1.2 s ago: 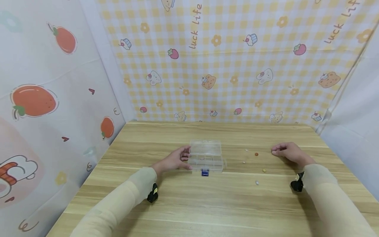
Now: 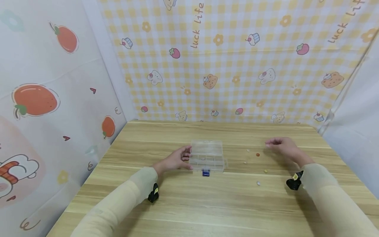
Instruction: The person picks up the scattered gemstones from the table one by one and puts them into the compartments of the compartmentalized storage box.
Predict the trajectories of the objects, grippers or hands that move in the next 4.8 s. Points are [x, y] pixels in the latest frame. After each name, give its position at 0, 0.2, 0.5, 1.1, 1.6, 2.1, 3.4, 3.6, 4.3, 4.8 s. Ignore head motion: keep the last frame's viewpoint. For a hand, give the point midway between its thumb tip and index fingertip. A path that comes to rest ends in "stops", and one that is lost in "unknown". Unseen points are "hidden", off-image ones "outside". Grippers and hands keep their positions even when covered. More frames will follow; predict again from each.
pale pink gemstone: [266, 145] [262, 144] [256, 144] [243, 146] [230, 149] [220, 149] [211, 155] [209, 155] stops
right hand: [265, 145] [261, 144] [255, 144] [242, 146] [228, 150] [219, 151] [209, 156] stops

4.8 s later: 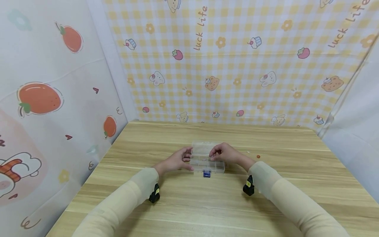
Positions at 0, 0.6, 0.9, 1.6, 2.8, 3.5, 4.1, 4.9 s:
right hand: [209, 159] [210, 156] [215, 150] [238, 144] [257, 152] [258, 155] stops

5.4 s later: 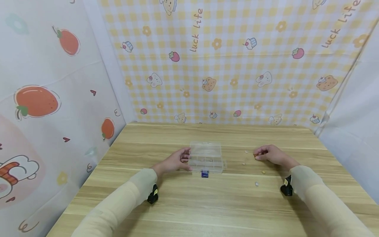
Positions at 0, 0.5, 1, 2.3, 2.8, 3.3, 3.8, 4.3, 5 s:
red-orange gemstone: [255, 156] [255, 155] [252, 152] [230, 153] [223, 154] [219, 156] [217, 157] stops
right hand: [254, 157] [254, 155] [250, 153] [230, 154] [221, 157] [217, 158] stops

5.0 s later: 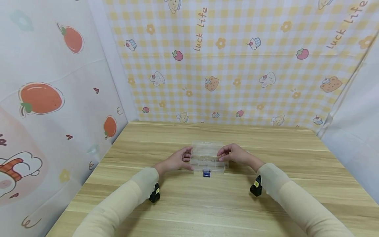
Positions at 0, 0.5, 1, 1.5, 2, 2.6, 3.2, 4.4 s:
right hand: [217, 159] [224, 153] [238, 152] [251, 157] [262, 164] [266, 170] [265, 173] [265, 174]

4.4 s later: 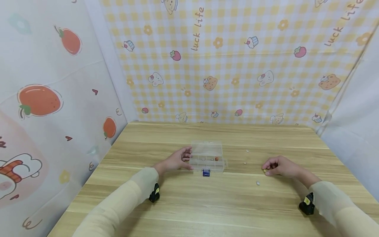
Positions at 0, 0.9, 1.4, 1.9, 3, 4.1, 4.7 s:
yellow gemstone: [265, 170] [263, 167] [256, 162] [247, 159] [224, 155] [198, 157] [193, 160]
right hand: [264, 173] [262, 169] [255, 164] [245, 160] [222, 157] [196, 159] [191, 162]

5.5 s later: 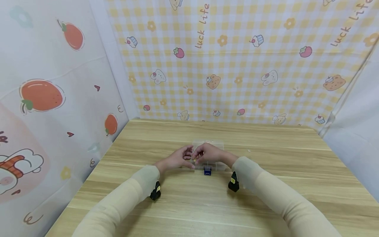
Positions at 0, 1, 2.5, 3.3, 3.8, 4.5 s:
right hand: [192, 162] [192, 164] [234, 145] [247, 147] [248, 149] [248, 151]

